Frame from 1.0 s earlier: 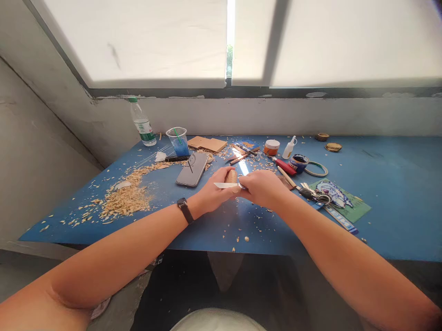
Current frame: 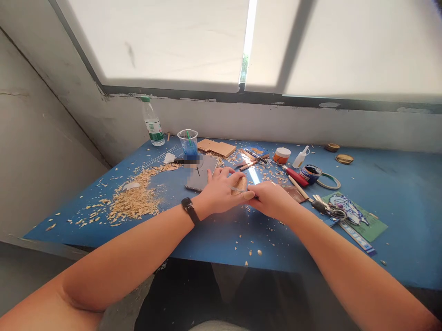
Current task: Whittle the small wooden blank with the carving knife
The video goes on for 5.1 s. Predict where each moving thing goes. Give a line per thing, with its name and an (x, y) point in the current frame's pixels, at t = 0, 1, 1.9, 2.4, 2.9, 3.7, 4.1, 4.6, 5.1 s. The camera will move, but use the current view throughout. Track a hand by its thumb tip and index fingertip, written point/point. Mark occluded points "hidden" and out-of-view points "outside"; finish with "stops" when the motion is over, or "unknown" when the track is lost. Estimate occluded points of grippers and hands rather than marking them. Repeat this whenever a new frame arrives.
left hand: (253, 193)/(246, 180) (250, 189)/(246, 183) (247, 179)/(247, 182) (249, 190)/(250, 181) (248, 183)/(243, 176) (250, 189)/(247, 179) (249, 187)/(246, 180) (248, 178)/(244, 181) (247, 185)/(248, 180)
right hand: (240, 199)/(250, 203) (245, 195)/(250, 198) (242, 196)/(249, 196) (248, 200)/(257, 203) (245, 196)/(258, 197) (248, 198)/(255, 200) (248, 197)/(256, 199) (245, 194)/(261, 197) (247, 200)/(252, 199)

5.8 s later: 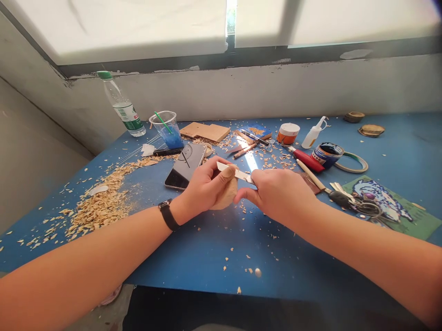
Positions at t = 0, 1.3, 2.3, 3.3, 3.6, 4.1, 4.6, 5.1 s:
red-handled carving knife: (247, 177) (243, 190) (243, 184) (246, 183) (245, 181) (245, 180) (242, 189) (244, 185)
left hand: (235, 167)/(232, 172) (238, 178)/(239, 173) (237, 173)/(239, 172) (241, 172)/(238, 176) (240, 171)/(237, 173) (240, 168)/(234, 173) (242, 187)/(244, 177) (244, 180)/(242, 177)
right hand: (232, 194)/(260, 191) (236, 199)/(251, 199) (238, 198)/(252, 193) (243, 189)/(260, 192) (250, 188)/(259, 191) (249, 185)/(259, 189) (240, 205)/(250, 192) (243, 193)/(257, 188)

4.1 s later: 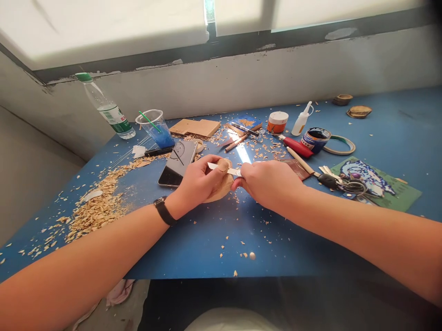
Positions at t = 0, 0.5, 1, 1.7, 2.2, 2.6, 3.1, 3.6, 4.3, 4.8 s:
small rounded wooden blank: (221, 182) (224, 186) (225, 185) (222, 183) (220, 185) (223, 189) (223, 188) (220, 188) (220, 188) (215, 190)
red-handled carving knife: (236, 172) (233, 182) (236, 177) (238, 172) (236, 176) (233, 184) (234, 179) (234, 184) (234, 180) (238, 175)
left hand: (229, 161)/(225, 167) (231, 179)/(234, 169) (233, 172)/(232, 169) (233, 164)/(229, 169) (228, 166)/(229, 168) (233, 185)/(238, 170) (233, 172)/(234, 169) (227, 178)/(233, 169) (228, 169)/(229, 168) (222, 157)/(225, 168)
right hand: (241, 177)/(251, 180) (232, 197)/(242, 184) (235, 185)/(249, 179) (250, 179)/(254, 179) (230, 190)/(248, 183) (228, 207)/(243, 185) (227, 198)/(247, 183) (228, 201)/(243, 190) (226, 194)/(249, 187) (222, 194)/(248, 184)

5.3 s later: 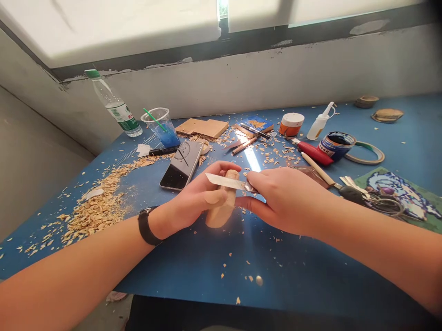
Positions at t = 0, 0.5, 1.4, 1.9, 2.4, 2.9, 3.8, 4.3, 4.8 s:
small rounded wooden blank: (223, 201) (218, 197) (228, 184) (232, 189) (228, 197) (218, 180) (225, 205) stops
red-handled carving knife: (247, 187) (252, 171) (262, 162) (265, 155) (268, 134) (245, 164) (240, 195) (240, 194) (242, 191)
left hand: (228, 196)/(241, 171) (226, 227)/(237, 180) (225, 169)/(222, 168) (231, 187)/(228, 178) (228, 201)/(246, 161) (216, 171)/(222, 149) (221, 187)/(245, 170) (227, 182)/(247, 176) (233, 179)/(244, 175)
right hand: (233, 198)/(253, 196) (248, 177)/(268, 185) (250, 169)/(268, 173) (255, 161)/(277, 164) (261, 139)/(272, 160) (242, 180)/(251, 173) (242, 203)/(250, 204) (239, 202)/(251, 205) (233, 196)/(246, 199)

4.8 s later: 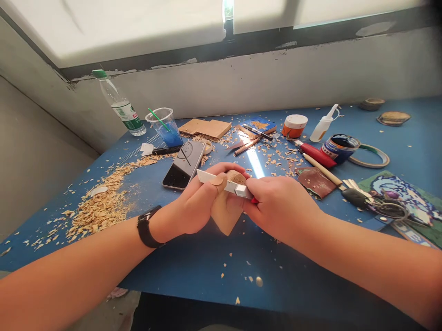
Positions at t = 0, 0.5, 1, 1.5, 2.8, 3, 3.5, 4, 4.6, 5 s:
small rounded wooden blank: (229, 203) (226, 204) (231, 195) (236, 187) (238, 183) (237, 183) (235, 186) (235, 184) (229, 191) (223, 189)
red-handled carving knife: (243, 191) (242, 190) (244, 205) (245, 194) (245, 187) (244, 184) (247, 181) (250, 183) (238, 183) (231, 183)
left hand: (235, 179)/(246, 176) (230, 172)/(242, 175) (241, 226)/(251, 173) (256, 210)/(263, 178) (262, 199)/(258, 169) (262, 196)/(255, 168) (260, 191)/(249, 168) (263, 194)/(247, 166) (231, 179)/(238, 166) (233, 181)/(236, 162)
right hand: (234, 196)/(247, 200) (232, 198)/(249, 200) (240, 209)/(254, 205) (258, 190)/(260, 192) (258, 189)/(260, 186) (262, 185)/(262, 185) (270, 193)/(266, 195) (277, 200)/(270, 209) (237, 195)/(243, 179) (231, 195)/(233, 175)

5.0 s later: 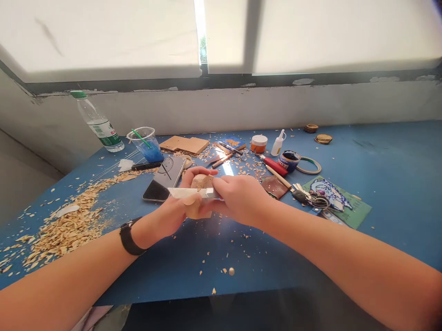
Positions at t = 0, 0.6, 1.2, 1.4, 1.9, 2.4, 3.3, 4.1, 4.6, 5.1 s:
red-handled carving knife: (209, 193) (208, 192) (210, 189) (210, 190) (213, 196) (216, 200) (220, 196) stops
left hand: (206, 188)/(211, 174) (206, 180)/(214, 176) (217, 192)/(215, 177) (220, 193)/(212, 177) (217, 203)/(218, 178) (213, 208)/(222, 184) (204, 207)/(219, 181) (211, 201)/(222, 178) (207, 194)/(220, 183) (196, 192)/(219, 180)
right hand: (209, 203)/(210, 186) (212, 198)/(217, 191) (224, 190)/(221, 186) (224, 193)/(223, 190) (215, 205)/(218, 194) (214, 207)/(230, 201) (209, 205)/(231, 197) (213, 204)/(229, 198) (212, 202)/(229, 198) (214, 207)/(229, 198)

